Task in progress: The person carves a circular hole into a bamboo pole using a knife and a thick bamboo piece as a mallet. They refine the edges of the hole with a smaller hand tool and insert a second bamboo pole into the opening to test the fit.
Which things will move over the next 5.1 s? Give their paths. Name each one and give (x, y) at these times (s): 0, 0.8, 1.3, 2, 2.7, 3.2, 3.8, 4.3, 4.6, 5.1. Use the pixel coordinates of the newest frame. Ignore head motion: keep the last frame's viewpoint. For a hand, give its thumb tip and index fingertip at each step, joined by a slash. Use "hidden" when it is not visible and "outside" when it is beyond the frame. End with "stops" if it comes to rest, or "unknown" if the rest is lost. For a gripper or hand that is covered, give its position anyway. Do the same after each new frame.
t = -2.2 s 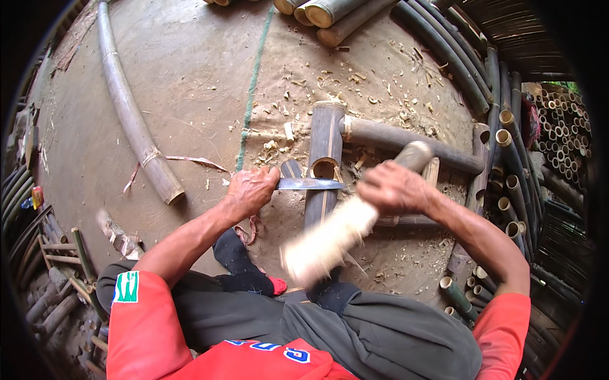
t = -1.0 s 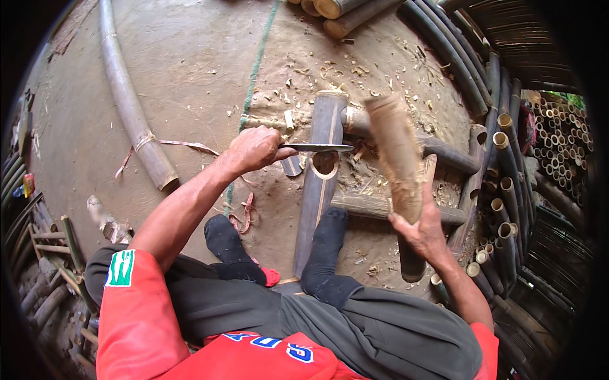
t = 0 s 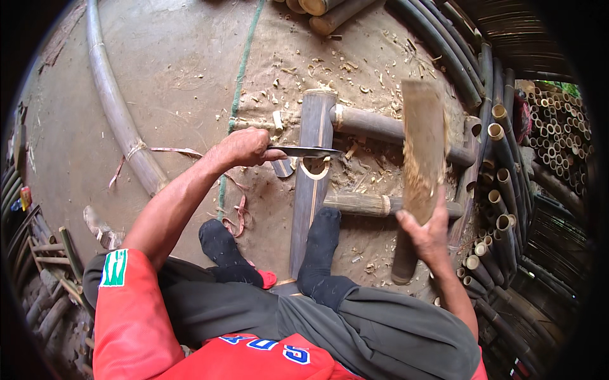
large knife with black wrapped handle: (289, 152) (283, 176) (284, 174) (284, 174) (283, 170) (292, 151) (289, 177) (285, 171) (281, 148) (260, 112)
thick frayed bamboo mallet: (421, 176) (382, 182) (385, 211) (415, 182) (404, 185) (396, 183) (394, 180) (364, 206) (382, 150) (397, 166)
left hand: (283, 157)/(257, 157) (264, 177)/(255, 169) (258, 173)/(253, 172) (257, 172)/(253, 171) (268, 177)/(260, 169) (285, 159)/(264, 156) (268, 180)/(271, 160) (255, 170)/(253, 168) (274, 163)/(268, 157) (257, 121)/(246, 121)
right hand: (398, 214)/(418, 184) (383, 222)/(395, 188) (408, 208)/(400, 184) (433, 196)/(429, 169) (424, 201)/(422, 173) (389, 218)/(401, 184) (396, 217)/(408, 185) (387, 203)/(376, 183) (395, 176)/(403, 142) (388, 194)/(404, 164)

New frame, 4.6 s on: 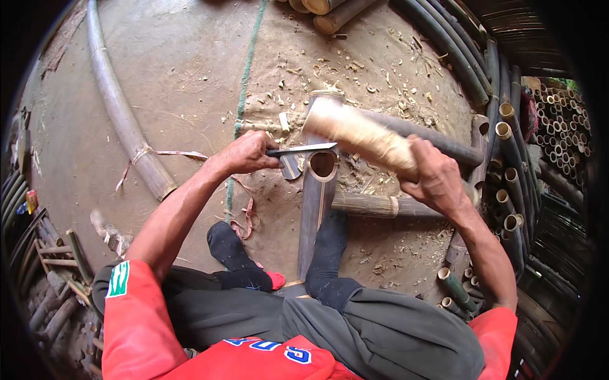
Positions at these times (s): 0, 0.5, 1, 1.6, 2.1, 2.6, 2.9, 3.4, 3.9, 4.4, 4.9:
large knife with black wrapped handle: (288, 150) (267, 114) (266, 75) stops
thick frayed bamboo mallet: (390, 152) (406, 169) (394, 224) (415, 258) (428, 251) stops
short carving knife with wrapped wooden handle: hidden hidden hidden (404, 312) (404, 312) (404, 312) (404, 312) (409, 308) (451, 244) (381, 234) (359, 201)
small dark oval bamboo cutout: (290, 167) (290, 167) (290, 167) (286, 167) (292, 197) hidden hidden hidden hidden hidden hidden
left hand: (282, 165)/(276, 159) (264, 124)/(252, 124) (289, 151)/(282, 123) (280, 168)/(273, 149) (287, 201)/(281, 191) (525, 130)/(531, 93) (220, 47)/(249, 40) (127, 123)/(128, 114) (148, 103)/(154, 84) (402, 232)/(458, 209) (358, 220)/(385, 198)
right hand: (404, 178)/(411, 143) (397, 196)/(412, 166) (374, 247)/(394, 227) (396, 263)/(412, 264) (377, 264)/(381, 255) (378, 268)/(376, 265) (406, 304)/(410, 305) (406, 297)/(405, 301) (445, 240)/(432, 235) (378, 189)/(375, 168) (344, 212)/(357, 197)

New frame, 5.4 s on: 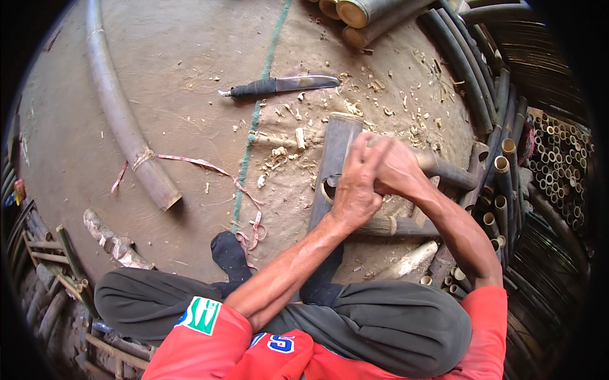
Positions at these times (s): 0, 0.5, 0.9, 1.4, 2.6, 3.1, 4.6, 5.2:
short carving knife with wrapped wooden handle: (381, 171) (360, 213) (359, 206) (332, 245) (313, 237) (348, 247) (288, 211) (303, 196)
left hand: (375, 183)/(386, 138) (386, 217)/(403, 169) (376, 219)/(389, 179) (331, 244)/(367, 221) (283, 252)/(282, 235) (348, 265)/(330, 251) (270, 234)/(255, 218) (274, 212)/(265, 190)
right hand: (368, 174)/(365, 160) (374, 214)/(370, 199) (358, 217)/(354, 205) (330, 214)/(322, 208) (331, 210)/(314, 221) (341, 205)/(335, 220) (315, 191)/(308, 190) (327, 188)/(319, 183)

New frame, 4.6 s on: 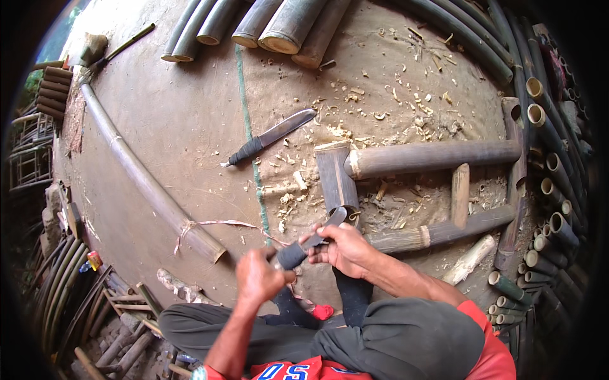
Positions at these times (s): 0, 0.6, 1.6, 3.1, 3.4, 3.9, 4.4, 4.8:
short carving knife with wrapped wooden handle: (291, 255) (296, 241) (300, 226) (314, 270) (372, 269) (300, 236) (300, 252) (326, 244)
left hand: (289, 273)/(277, 261) (283, 256)/(272, 239) (279, 230)/(280, 225) (302, 291)/(298, 275) (383, 286)/(364, 274) (282, 243)/(278, 236) (294, 271)/(286, 256) (312, 263)/(307, 261)
right hand: (322, 228)/(315, 228) (332, 222)/(322, 219) (330, 219)/(326, 214) (336, 245)/(327, 253) (362, 235)/(364, 247) (332, 220)/(320, 222) (321, 226)/(315, 232) (335, 226)/(322, 230)

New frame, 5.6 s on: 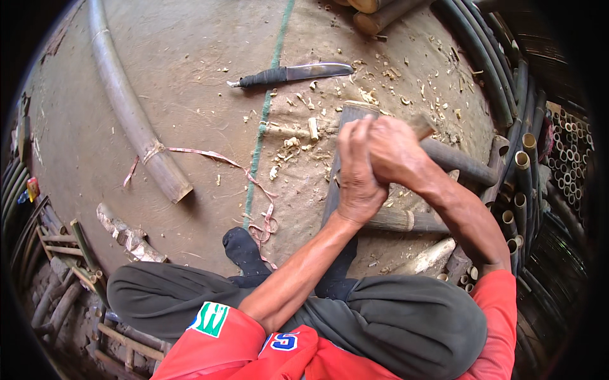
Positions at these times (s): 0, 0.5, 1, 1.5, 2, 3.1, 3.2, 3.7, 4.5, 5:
short carving knife with wrapped wooden handle: (390, 147) (392, 178) (375, 170) (361, 231) (360, 228) (315, 224) (315, 224) (354, 241) (347, 191) (304, 225)
left hand: (384, 165)/(373, 119) (404, 194)/(428, 162) (391, 178)/(392, 127) (361, 238)/(386, 219) (360, 236)/(384, 219) (290, 243)/(285, 226) (291, 244)/(286, 226) (361, 265)/(339, 250) (335, 199)/(340, 194) (298, 250)/(285, 241)
right hand: (366, 154)/(365, 146) (385, 184)/(392, 164) (383, 168)/(380, 156) (353, 241)/(353, 221) (345, 230)/(345, 211) (337, 201)/(318, 209) (338, 201)/(319, 209) (354, 201)/(348, 218) (354, 177)/(342, 173) (328, 198)/(318, 211)

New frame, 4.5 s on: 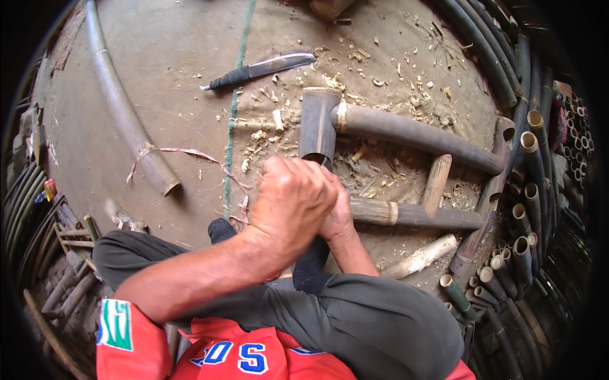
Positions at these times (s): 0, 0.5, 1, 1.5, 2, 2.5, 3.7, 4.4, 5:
short carving knife with wrapped wooden handle: (309, 180) (274, 214) (313, 235) (305, 171) (339, 185) (368, 198) (355, 135) (342, 229) (334, 207)
left hand: (289, 187)/(293, 181) (265, 239)/(257, 229) (318, 260)/(307, 236) (272, 161)/(275, 159) (283, 174)/(285, 175) (365, 219)/(398, 198) (352, 150)/(321, 101) (332, 235)/(365, 216) (316, 232)/(327, 179)
right hand: (325, 167)/(311, 163) (300, 188)/(291, 202) (322, 198)/(316, 215) (319, 156)/(297, 154) (321, 158)/(295, 155) (360, 202)/(361, 196) (332, 139)/(337, 137) (339, 228)/(337, 212) (326, 203)/(317, 197)

